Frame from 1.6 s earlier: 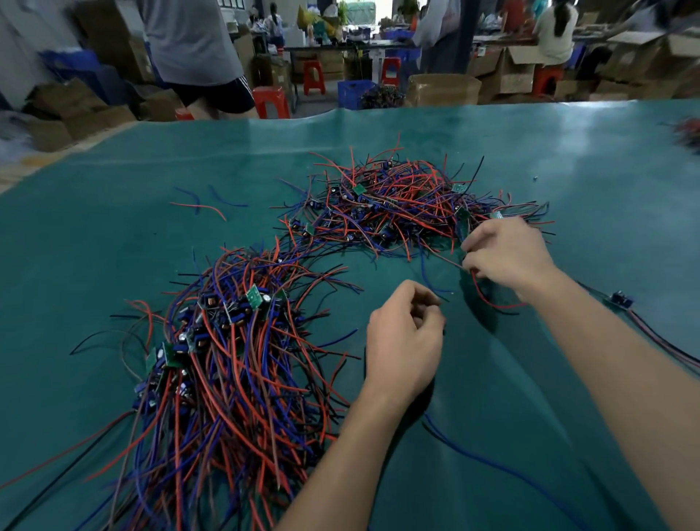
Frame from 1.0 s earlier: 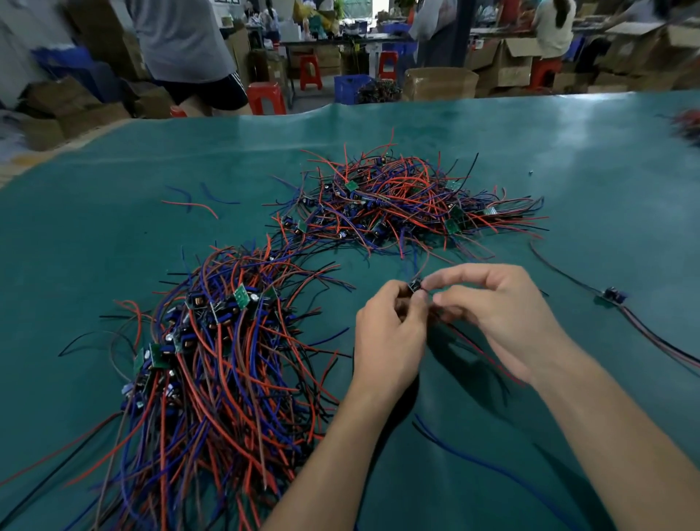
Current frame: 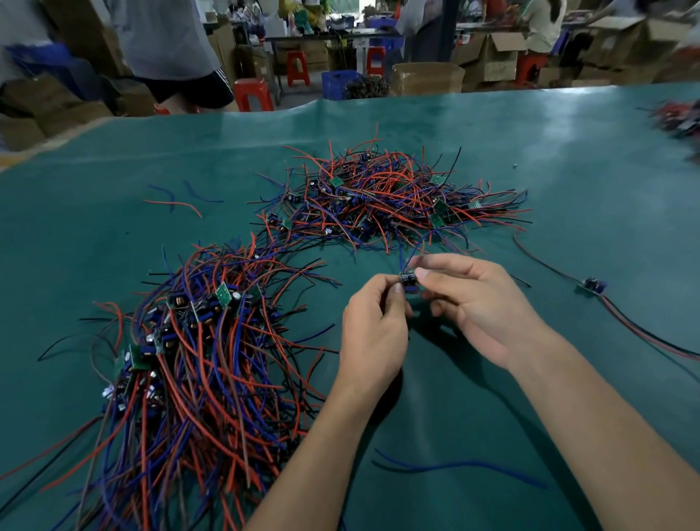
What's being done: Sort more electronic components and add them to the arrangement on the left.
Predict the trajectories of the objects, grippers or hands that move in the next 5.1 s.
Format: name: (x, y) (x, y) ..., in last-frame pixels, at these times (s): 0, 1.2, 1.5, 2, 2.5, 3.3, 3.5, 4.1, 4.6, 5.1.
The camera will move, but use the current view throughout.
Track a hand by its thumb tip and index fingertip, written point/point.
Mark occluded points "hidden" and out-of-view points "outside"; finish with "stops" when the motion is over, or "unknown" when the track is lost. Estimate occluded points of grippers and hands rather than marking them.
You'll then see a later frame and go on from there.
small circuit board with wires: (408, 279) (410, 285) (410, 288) (507, 108) hidden hidden hidden hidden hidden hidden
small circuit board with wires: (437, 220) (437, 220) (437, 220) (437, 220) (440, 223) (444, 227) (445, 227) (453, 228) (427, 252) (410, 284)
left hand: (395, 285)/(411, 296) (397, 283)/(411, 301) (403, 285)/(408, 301) (419, 297)/(422, 314) (411, 299)/(419, 300) (407, 304)/(419, 302) (407, 303)/(420, 302) (392, 271)/(412, 291) (388, 262)/(422, 290) (356, 253)/(407, 299)
right hand: (414, 278)/(410, 270) (548, 223)/(544, 235) (406, 279)/(406, 287) (481, 90)/(486, 102) (361, 237)/(365, 230) (443, 244)/(438, 221) (447, 239)/(438, 218) (466, 219)/(453, 215) (433, 253)/(426, 246) (413, 287)/(409, 275)

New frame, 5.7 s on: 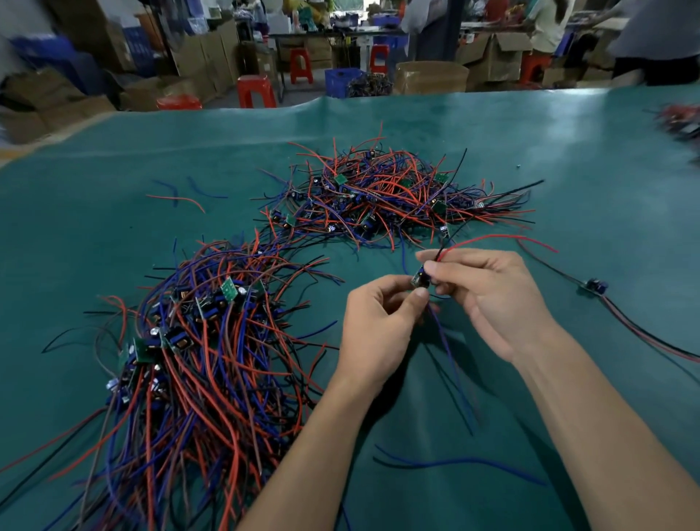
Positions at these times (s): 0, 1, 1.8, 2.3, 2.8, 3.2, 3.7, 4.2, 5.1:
small circuit board with wires: (422, 278) (414, 268) (495, 142) (239, 290) stops
small circuit board with wires: (443, 231) (443, 231) (443, 231) (457, 226) (472, 222) (428, 265) (428, 281) (440, 289) (513, 174)
left hand: (424, 292)/(429, 288) (406, 284)/(417, 295) (428, 300)/(438, 310) (421, 302)/(432, 302) (415, 299)/(427, 301) (410, 264)/(432, 295) (416, 291)/(427, 300) (425, 298)/(434, 313) (426, 295)/(436, 308)
right hand: (424, 270)/(424, 266) (575, 240)/(566, 240) (488, 92)/(476, 134) (430, 234)/(431, 231) (465, 212)/(468, 205) (429, 258)/(423, 243) (423, 268)/(427, 256) (548, 220)/(548, 219) (525, 141)/(512, 166)

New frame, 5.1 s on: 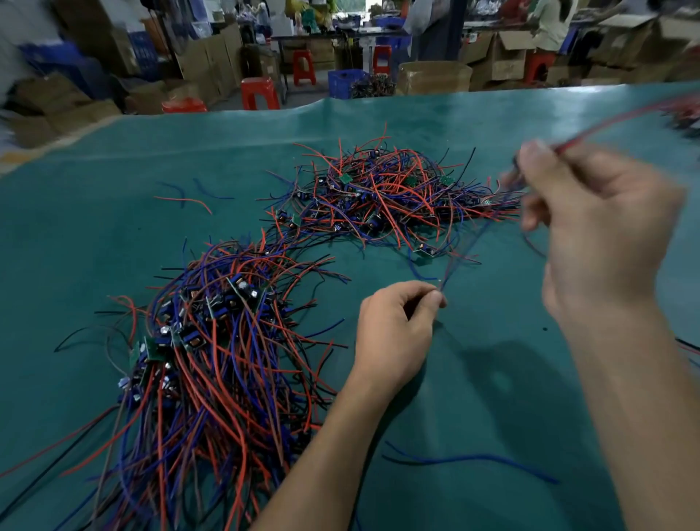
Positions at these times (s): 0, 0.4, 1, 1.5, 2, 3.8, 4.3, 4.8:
small circuit board with wires: (424, 252) (427, 257) (433, 267) (424, 276) (438, 281) (471, 261) hidden hidden
left hand: (432, 294)/(443, 306) (415, 292)/(426, 304) (390, 262)/(424, 290) (418, 284)/(430, 287) (424, 292)/(440, 301) (434, 295)/(446, 312) (422, 300)/(431, 316) (418, 299)/(431, 300)
right hand: (533, 138)/(520, 162) (326, 219)/(353, 227) (434, 283)/(417, 260) (437, 275)/(435, 268) (439, 263)/(444, 266) (469, 251)/(474, 247) unknown

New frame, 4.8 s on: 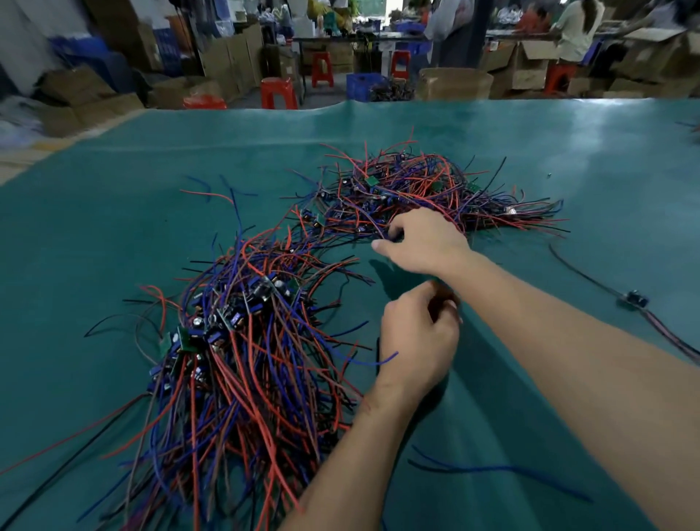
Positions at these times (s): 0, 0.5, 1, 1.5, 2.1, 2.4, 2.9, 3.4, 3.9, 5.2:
small circuit board with wires: hidden (441, 230) (415, 269) (480, 295) (486, 299) (462, 278) (568, 230) hidden hidden hidden
small circuit board with wires: hidden hidden hidden hidden hidden hidden hidden hidden (456, 235) (498, 291)
left hand: (446, 304)/(459, 306) (431, 287)/(441, 288) (420, 281)/(433, 294) (480, 310)/(473, 328) (477, 309)/(472, 322) (459, 292)/(460, 305) (482, 308)/(483, 323) (473, 306)/(474, 314) (457, 306)/(464, 301) (473, 281)/(485, 314)
right hand: (371, 237)/(388, 237) (441, 228)/(441, 240) (449, 378)/(458, 389) (489, 281)/(480, 278) (588, 246)/(592, 253) (529, 273)/(527, 280) (560, 222)/(562, 219) (332, 184)/(356, 216) (453, 236)/(455, 249) (484, 279)/(490, 282)

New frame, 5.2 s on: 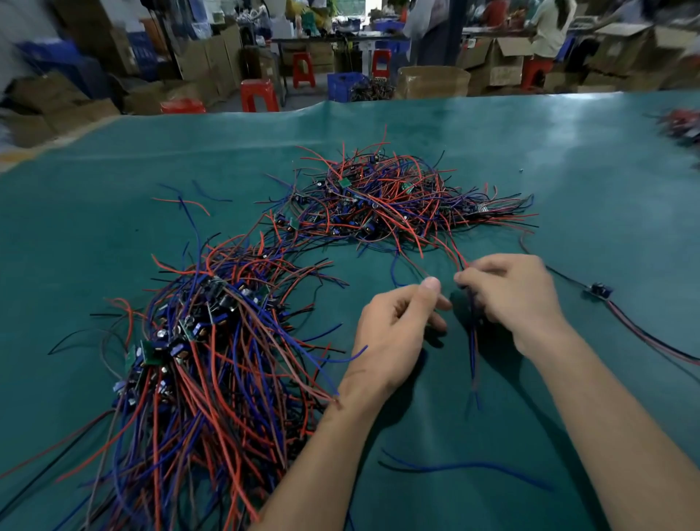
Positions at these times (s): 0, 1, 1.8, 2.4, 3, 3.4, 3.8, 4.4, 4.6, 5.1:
small circuit board with wires: (470, 287) (436, 279) (449, 292) (431, 280) (258, 207) (268, 276) stops
small circuit board with wires: hidden hidden hidden hidden hidden (371, 230) (367, 239) (472, 253) (457, 282) (440, 297)
left hand: (438, 279)/(453, 311) (423, 300)/(443, 302) (435, 304)/(446, 315) (423, 298)/(434, 315) (426, 298)/(431, 312) (425, 298)/(429, 312) (422, 302)/(429, 311) (403, 291)/(420, 275) (404, 268)/(426, 290) (428, 302)/(437, 305)
right hand: (455, 276)/(460, 278) (448, 267)/(440, 265) (535, 226)/(535, 241) (423, 280)/(426, 287) (256, 165)/(307, 208) (373, 243)/(370, 217) (365, 239)/(378, 227) (476, 265)/(475, 245) (459, 300)/(455, 275) (432, 291)/(436, 279)

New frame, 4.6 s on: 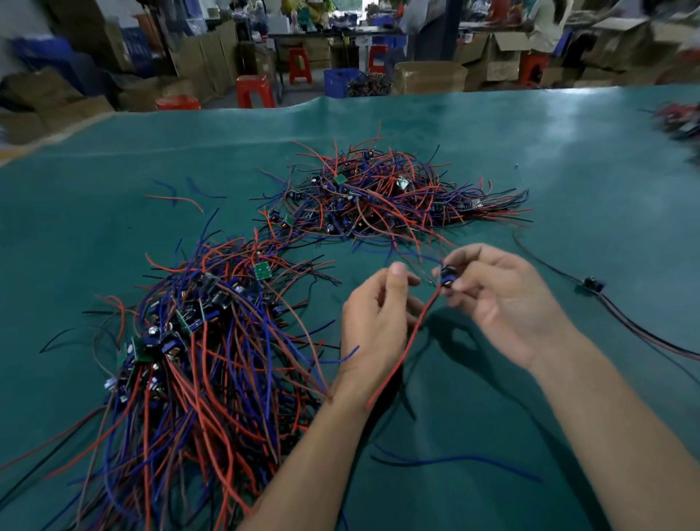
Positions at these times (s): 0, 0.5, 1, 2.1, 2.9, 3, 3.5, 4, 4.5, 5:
small circuit board with wires: (448, 276) (431, 292) (441, 292) (429, 289) (235, 282) stops
small circuit board with wires: hidden hidden hidden hidden hidden hidden (391, 214) (397, 213) (408, 307) (412, 303)
left hand: (398, 264)/(419, 285) (422, 297)/(431, 300) (424, 295)/(427, 306) (420, 290)/(426, 302) (415, 293)/(418, 294) (413, 294)/(416, 288) (411, 301)/(415, 286) (404, 290)/(407, 279) (392, 272)/(403, 281) (393, 272)/(405, 285)
right hand: (453, 295)/(448, 270) (426, 286)/(430, 274) (443, 267)/(446, 269) (428, 281)/(428, 284) (231, 173)/(261, 203) (294, 198)/(301, 205) (395, 217)/(382, 213) (456, 192)/(446, 193) (450, 335)/(439, 342) (416, 300)/(418, 303)

